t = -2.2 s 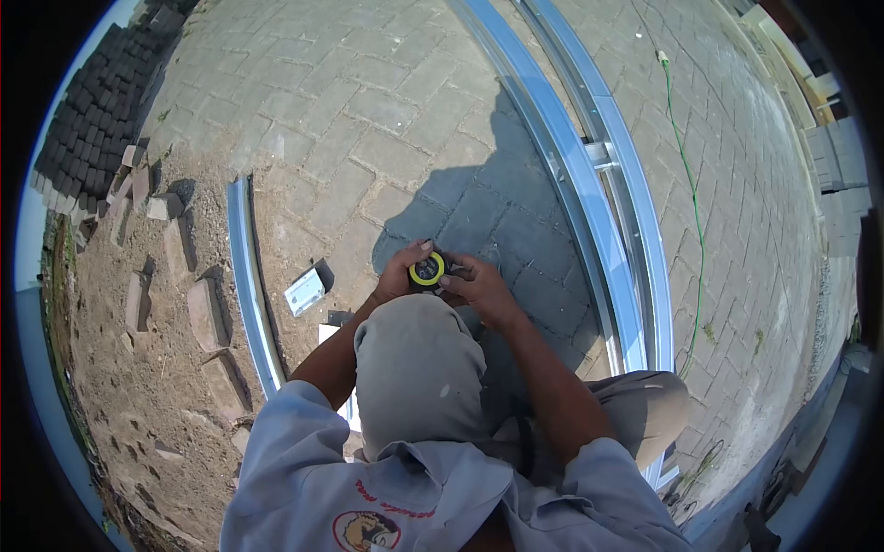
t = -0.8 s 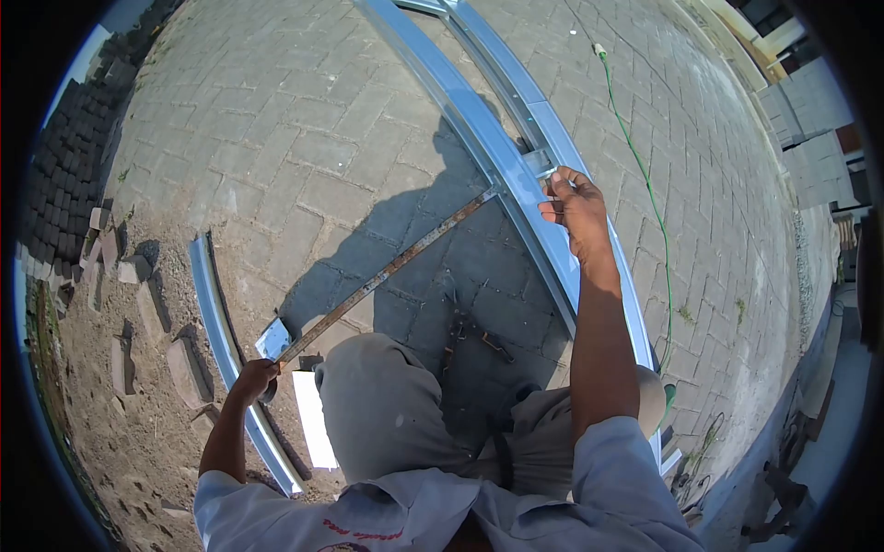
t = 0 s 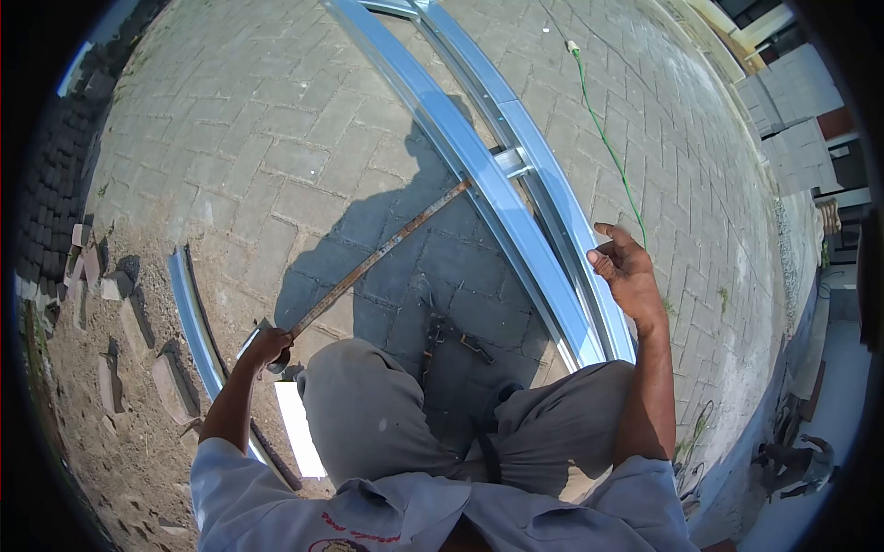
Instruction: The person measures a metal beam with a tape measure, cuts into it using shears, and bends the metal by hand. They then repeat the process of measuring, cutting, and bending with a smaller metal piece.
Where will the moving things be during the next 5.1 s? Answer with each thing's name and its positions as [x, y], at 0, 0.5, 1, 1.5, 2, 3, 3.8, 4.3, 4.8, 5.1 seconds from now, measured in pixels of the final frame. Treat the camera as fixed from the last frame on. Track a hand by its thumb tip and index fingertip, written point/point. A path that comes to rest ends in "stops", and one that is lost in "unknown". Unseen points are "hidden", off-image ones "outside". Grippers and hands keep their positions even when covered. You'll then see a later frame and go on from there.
black and yellow tape measure with rusty blade: [278, 359] [316, 315] [315, 314] [322, 306] [317, 297] [309, 285] [307, 284] [307, 283] [324, 268] [340, 257]
left hand: [290, 338]/[290, 346] [326, 302]/[324, 305] [322, 301]/[317, 302] [325, 286]/[322, 292] [320, 277]/[318, 282] [315, 264]/[311, 267] [314, 262]/[311, 265] [315, 262]/[311, 265] [340, 249]/[328, 252] [351, 240]/[343, 241]
right hand: [589, 254]/[599, 230] [594, 264]/[602, 244] [587, 266]/[596, 245] [570, 265]/[583, 247] [570, 264]/[581, 247] [580, 272]/[587, 250] [569, 285]/[575, 254] [541, 283]/[546, 253] [535, 298]/[538, 256] [534, 307]/[537, 262]

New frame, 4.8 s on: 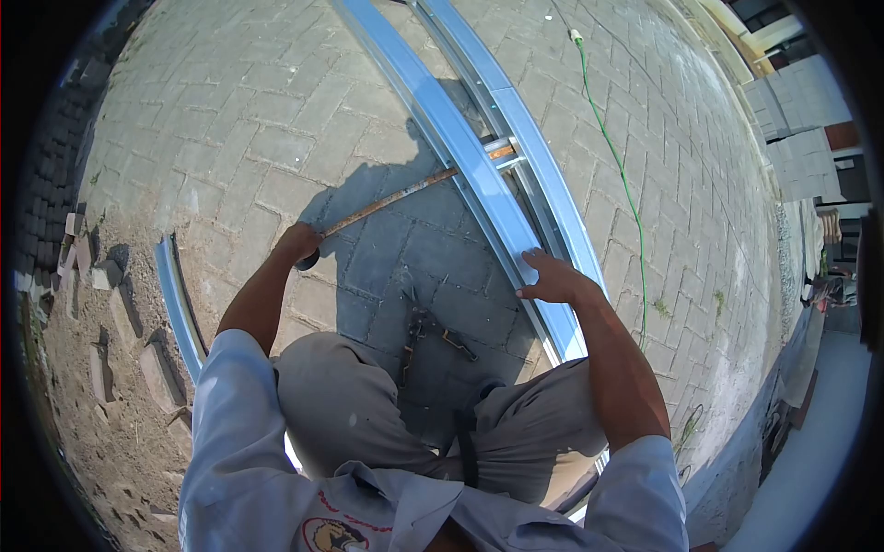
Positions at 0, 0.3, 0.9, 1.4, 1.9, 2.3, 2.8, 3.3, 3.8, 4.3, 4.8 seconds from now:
black and yellow tape measure with rusty blade: [307, 258] [324, 246] [344, 240] [354, 231] [374, 232] [372, 236] [368, 230] [361, 234] [364, 237] [352, 240] [360, 237]
left hand: [322, 239]/[311, 242] [336, 229]/[328, 229] [362, 222]/[350, 226] [375, 217]/[361, 215] [400, 209]/[385, 223] [392, 209]/[379, 225] [384, 204]/[377, 214] [381, 211]/[372, 219] [377, 214]/[373, 223] [366, 217]/[362, 225] [373, 213]/[369, 223]
right hand: [520, 298]/[526, 253] [518, 307]/[524, 259] [518, 306]/[524, 260] [561, 243]/[567, 221] [603, 240]/[614, 225] [610, 237]/[620, 225] stops

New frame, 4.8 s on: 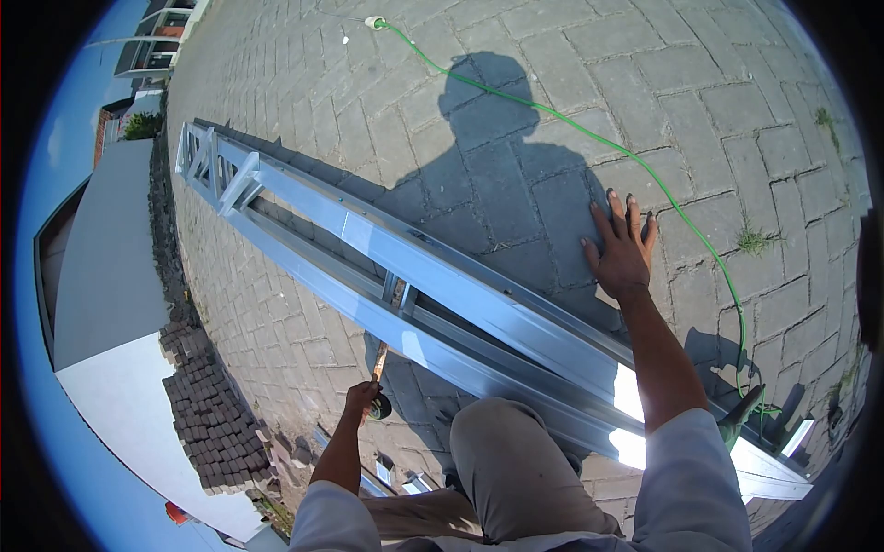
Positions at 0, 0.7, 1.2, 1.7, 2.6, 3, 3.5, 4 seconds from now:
black and yellow tape measure with rusty blade: [378, 406] [378, 407] [395, 393] [402, 369] [398, 359] stops
left hand: [376, 383]/[381, 389] [378, 384]/[382, 391] [390, 368]/[395, 377] [394, 343]/[401, 346] [390, 333]/[395, 332] [390, 337]/[395, 337] stops

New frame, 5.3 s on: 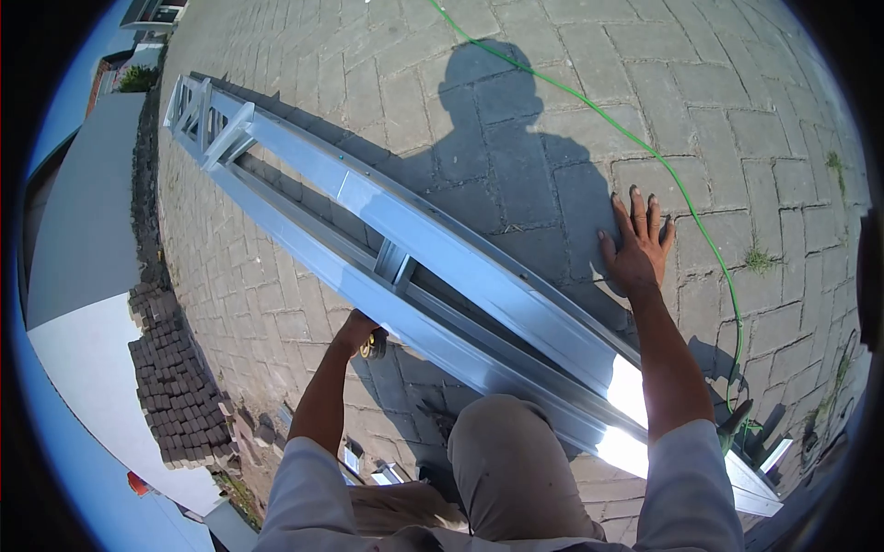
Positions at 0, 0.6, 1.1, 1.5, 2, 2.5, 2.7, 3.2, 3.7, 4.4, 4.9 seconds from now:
black and yellow tape measure with rusty blade: [373, 345] [380, 342] [392, 330] [395, 326] [394, 327] [392, 329] [392, 332] [373, 360] [334, 414] [315, 445] [323, 430]
left hand: [383, 316]/[386, 315] [389, 316]/[395, 315] [396, 310]/[401, 298] [398, 308]/[401, 297] [397, 304]/[397, 302] [391, 301]/[396, 302] [394, 304]/[398, 315] [377, 333]/[381, 346] [341, 390]/[345, 403] [312, 422]/[322, 433] [323, 408]/[331, 420]

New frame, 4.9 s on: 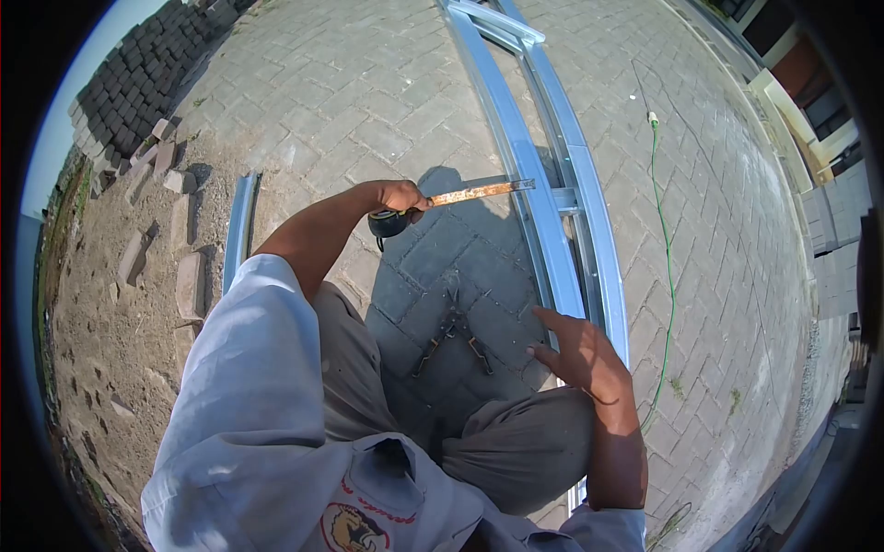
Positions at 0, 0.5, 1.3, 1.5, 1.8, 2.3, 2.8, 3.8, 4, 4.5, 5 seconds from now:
black and yellow tape measure with rusty blade: [388, 221] [376, 223] [395, 291] [404, 277] [373, 288] [476, 274] [498, 278] [489, 264] [489, 260] [448, 244] [438, 238]
short metal channel piece: [289, 351] [289, 351] [289, 351] [289, 351] [289, 351] [289, 351] [295, 350] [228, 258] [252, 223] [335, 216] [358, 230]
left hand: [434, 206]/[414, 222] [421, 208]/[402, 224] [390, 271]/[405, 291] [380, 259]/[400, 271] [374, 283]/[377, 289] [276, 379]/[261, 361] [296, 393]/[273, 370] [208, 291]/[243, 268] [222, 247]/[263, 231] [296, 200]/[332, 228] [319, 223]/[342, 236]
right hand: [537, 352]/[542, 311] [527, 331]/[539, 294] [438, 298]/[446, 271] [410, 269]/[414, 253] [371, 301]/[372, 283] [453, 256]/[461, 254] [480, 255]/[488, 257] [472, 261]/[479, 252] [471, 262]/[482, 248] [442, 257]/[442, 228] [429, 251]/[426, 221]

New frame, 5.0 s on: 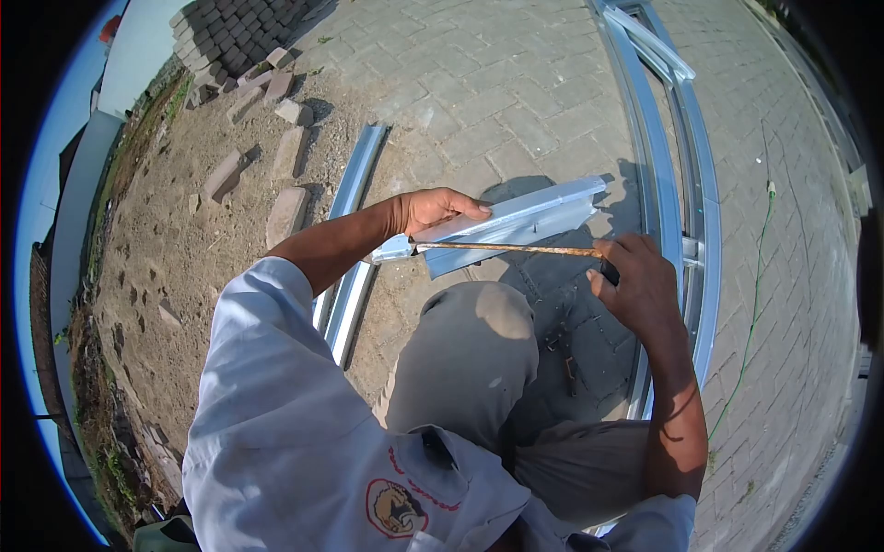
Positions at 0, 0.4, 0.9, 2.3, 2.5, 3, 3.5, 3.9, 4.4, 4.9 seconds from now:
black and yellow tape measure with rusty blade: [610, 269] [603, 273] [602, 269] [605, 288] [606, 289] [607, 289] [609, 293] [606, 295] [608, 303] hidden
short metal channel piece: [511, 224] [514, 236] [524, 259] [520, 280] [523, 281] [521, 281] [523, 283] [522, 285] [473, 239] [420, 212]
left hand: [483, 208]/[498, 226] [494, 246]/[510, 235] [489, 260]/[506, 256] [465, 277]/[492, 275] [466, 281]/[494, 279] [516, 265]/[515, 281] [550, 278]/[536, 292] [553, 280]/[537, 294] [501, 217]/[501, 240] [411, 176]/[439, 201]
right hand: [598, 279]/[604, 248] [594, 280]/[598, 252] [599, 277]/[602, 254] [606, 306]/[603, 285] [609, 306]/[605, 284] [608, 306]/[607, 281] [609, 310]/[609, 288] [607, 311]/[606, 290] [609, 321]/[608, 303] [530, 313]/[554, 289]

